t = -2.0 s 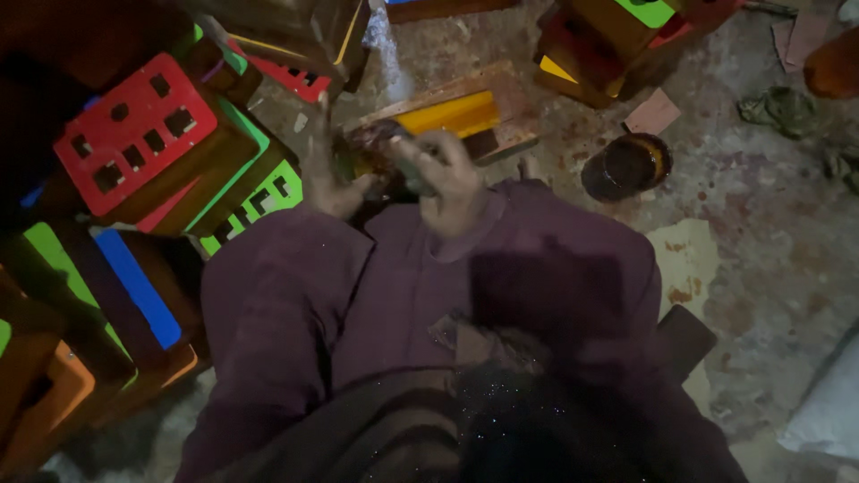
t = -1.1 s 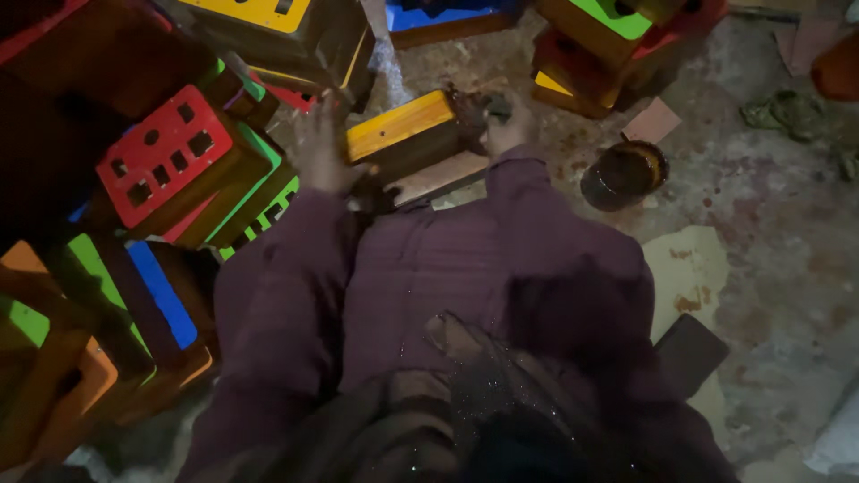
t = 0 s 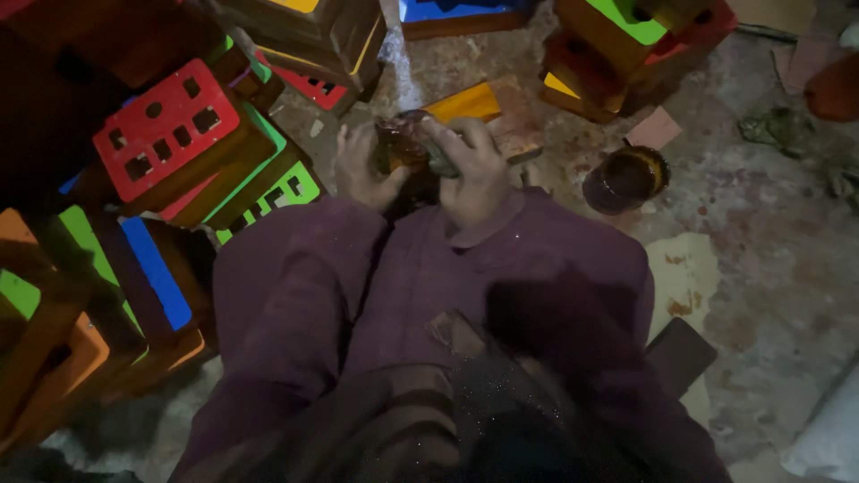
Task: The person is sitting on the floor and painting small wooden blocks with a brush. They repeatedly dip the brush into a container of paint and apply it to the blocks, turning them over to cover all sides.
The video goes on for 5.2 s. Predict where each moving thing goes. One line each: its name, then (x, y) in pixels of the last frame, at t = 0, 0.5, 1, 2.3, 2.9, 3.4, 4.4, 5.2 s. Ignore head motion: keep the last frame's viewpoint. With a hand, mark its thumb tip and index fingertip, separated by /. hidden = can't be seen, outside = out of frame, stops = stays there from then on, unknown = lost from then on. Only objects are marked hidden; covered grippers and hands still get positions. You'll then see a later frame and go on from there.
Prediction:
wooden box with red cut-out top: (440, 127) (386, 125) (150, 119) stops
wooden box with yellow cut-out top: (295, 11) (295, 11) (295, 11) (420, 112) (430, 110) stops
dark paint-soaked rag: (413, 137) (543, 103) (549, 91) (642, 107) (658, 157) stops
left hand: (410, 166)/(384, 123) (370, 141)/(331, 94) (248, 128)/(225, 102) (419, 115)/(367, 63) (443, 142)/(398, 78) (441, 147)/(404, 82) (441, 147)/(411, 89) (440, 145)/(412, 92)
right hand: (471, 161)/(457, 118) (557, 108)/(558, 84) (561, 97)/(565, 72) (642, 107)/(647, 87) (676, 154)/(680, 148) (681, 164)/(687, 158) (663, 162)/(676, 139) (661, 169)/(677, 130)

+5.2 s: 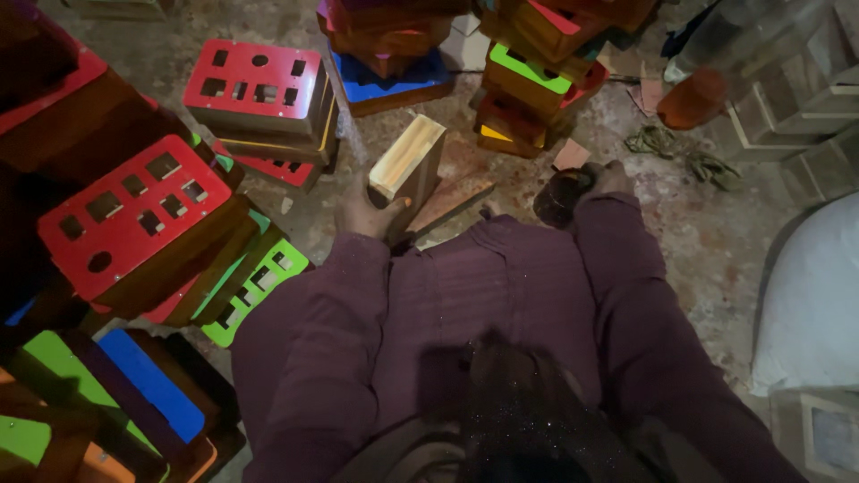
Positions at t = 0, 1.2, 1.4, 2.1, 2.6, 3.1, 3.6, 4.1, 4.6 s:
dark paint-soaked rag: (580, 181) (582, 180) (578, 179) (581, 179) (580, 180) (579, 178) (589, 181) (596, 192) (610, 194)
right hand: (580, 190)/(583, 160) (581, 188)/(601, 161) (594, 165)/(602, 158) (583, 183)/(601, 161) (588, 181)/(593, 162) (588, 170)/(605, 166) (590, 181)/(598, 168) (620, 172)/(609, 172) (627, 185)/(618, 186)

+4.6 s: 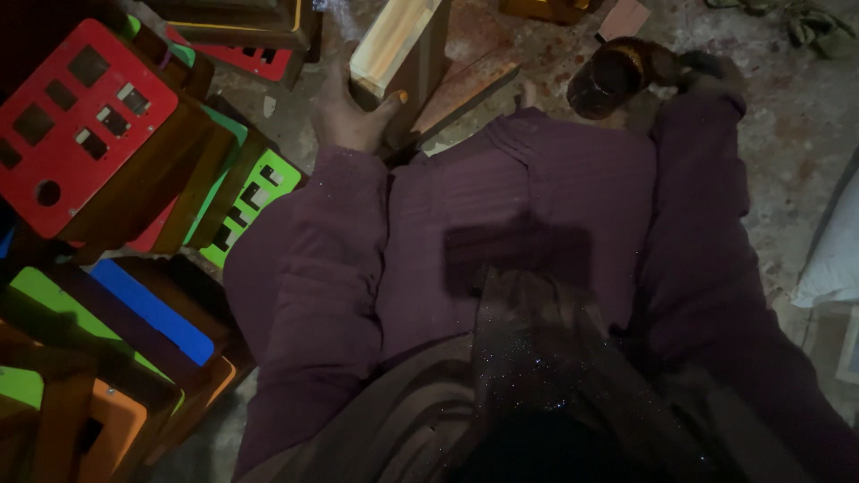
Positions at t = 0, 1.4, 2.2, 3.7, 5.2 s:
wooden box with yellow cut-out top: (400, 56) (401, 56) (410, 46) (454, 77) (394, 53)
dark paint-soaked rag: (667, 63) (666, 68) (692, 32) (465, 52) (521, 30)
left hand: (401, 98)/(355, 41) (400, 95)/(354, 42) (410, 106)/(370, 77) (429, 117)/(403, 67) (379, 106)/(340, 75)
right hand: (692, 49)/(680, 51) (682, 62)/(682, 59) (702, 49)/(698, 41) (516, 90)/(496, 38) (543, 42)/(543, 0)

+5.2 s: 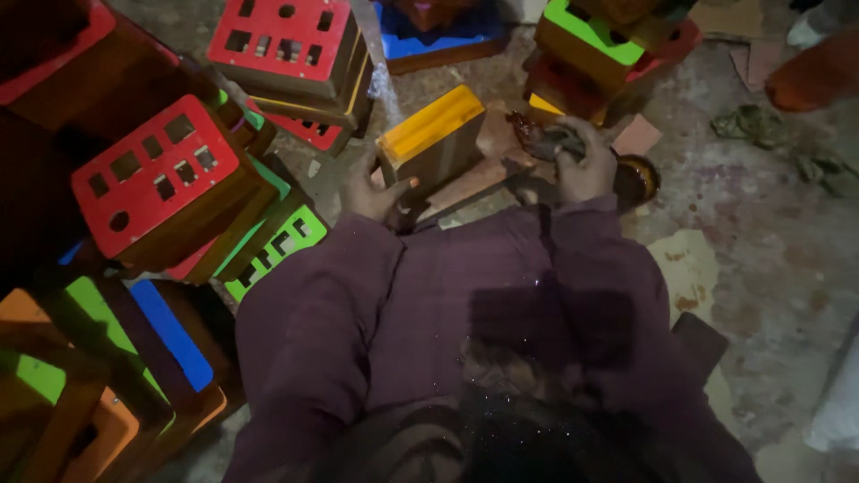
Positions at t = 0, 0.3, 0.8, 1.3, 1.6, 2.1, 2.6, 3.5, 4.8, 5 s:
wooden box with yellow cut-out top: (432, 141) (417, 138) (438, 119) (429, 178) (446, 165) (435, 162) (435, 179) (422, 159) (440, 165) (450, 153)
dark paint-soaked rag: (544, 138) (557, 127) (561, 111) (458, 156) (526, 125) (514, 138) (490, 140) (503, 149) (514, 120) (415, 165)
left hand: (412, 182)/(383, 153) (405, 154)/(367, 102) (433, 113)/(418, 37) (417, 198)/(372, 140) (414, 196)/(365, 135) (410, 196)/(351, 133) (405, 201)/(363, 135) (394, 202)/(344, 129) (411, 192)/(386, 153) (414, 196)/(391, 158)
right hand: (563, 150)/(564, 118) (565, 138)/(572, 109) (569, 124)/(579, 95) (495, 176)/(481, 140) (531, 139)/(524, 104) (518, 152)/(515, 122) (515, 162)/(505, 125) (518, 126)/(513, 109) (528, 146)/(517, 101) (477, 187)/(456, 154)

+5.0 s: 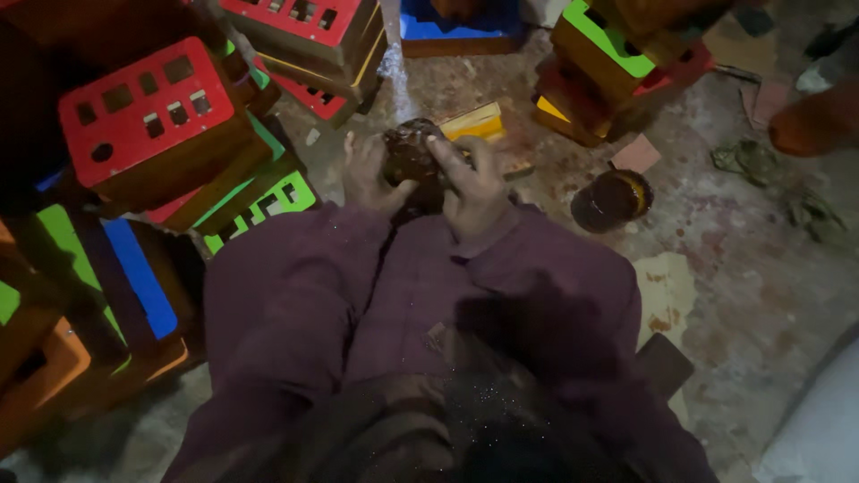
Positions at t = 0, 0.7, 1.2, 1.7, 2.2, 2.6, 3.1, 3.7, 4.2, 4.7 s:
wooden box with yellow cut-out top: (454, 141) (424, 138) (418, 148) (423, 135) (432, 152) (423, 144) (386, 123) (441, 137) (430, 156) (447, 158)
dark paint-soaked rag: (416, 145) (492, 119) (476, 121) (505, 125) (505, 122) (497, 123) (523, 114) (513, 106) (467, 135) (514, 140)
left hand: (411, 179)/(394, 136) (394, 168)/(372, 127) (395, 172)/(375, 127) (386, 165)/(362, 121) (394, 171)/(379, 127) (378, 164)/(358, 119) (371, 136)/(320, 66) (418, 155)/(379, 72) (415, 179)/(360, 108) (426, 185)/(377, 111)
right hand: (475, 177)/(459, 140) (507, 156)/(504, 110) (493, 155)/(492, 114) (513, 153)/(508, 111) (507, 143)/(507, 108) (512, 137)/(513, 110) (535, 123)/(542, 96) (520, 119)/(530, 86) (497, 167)/(479, 119) (524, 158)/(513, 121)

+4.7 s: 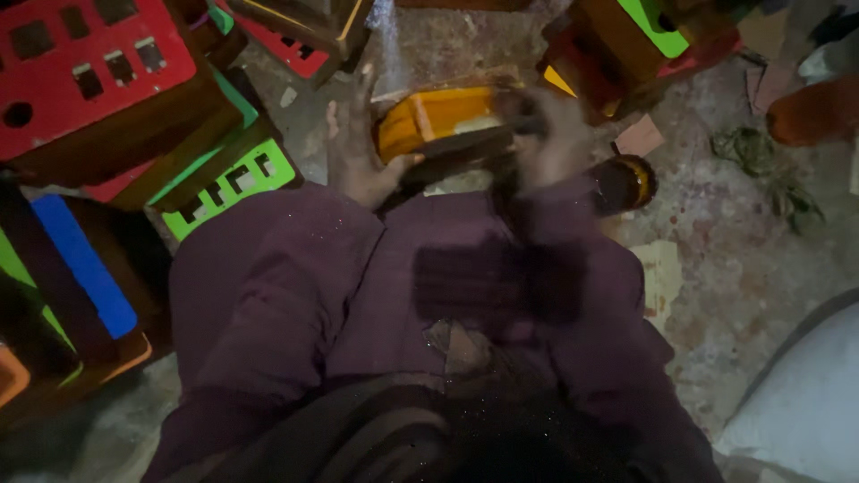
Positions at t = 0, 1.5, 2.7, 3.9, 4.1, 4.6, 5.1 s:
wooden box with yellow cut-out top: (446, 130) (428, 120) (436, 109) (49, 10) (42, 58) (28, 71) (28, 71)
dark paint-soaked rag: (521, 113) (528, 119) (551, 95) (574, 78) (572, 82) (556, 92) (531, 86)
left hand: (419, 158)/(368, 71) (384, 155)/(344, 62) (408, 142)/(371, 94) (137, 72)/(102, 3) (213, 99)/(181, 40) (358, 42)/outside (326, 42)/outside
right hand: (529, 135)/(522, 92) (547, 115)/(543, 89) (551, 120)/(555, 63) (591, 92)/(590, 62) (590, 92)/(591, 63) (576, 106)/(577, 71) (552, 102)/(555, 68)

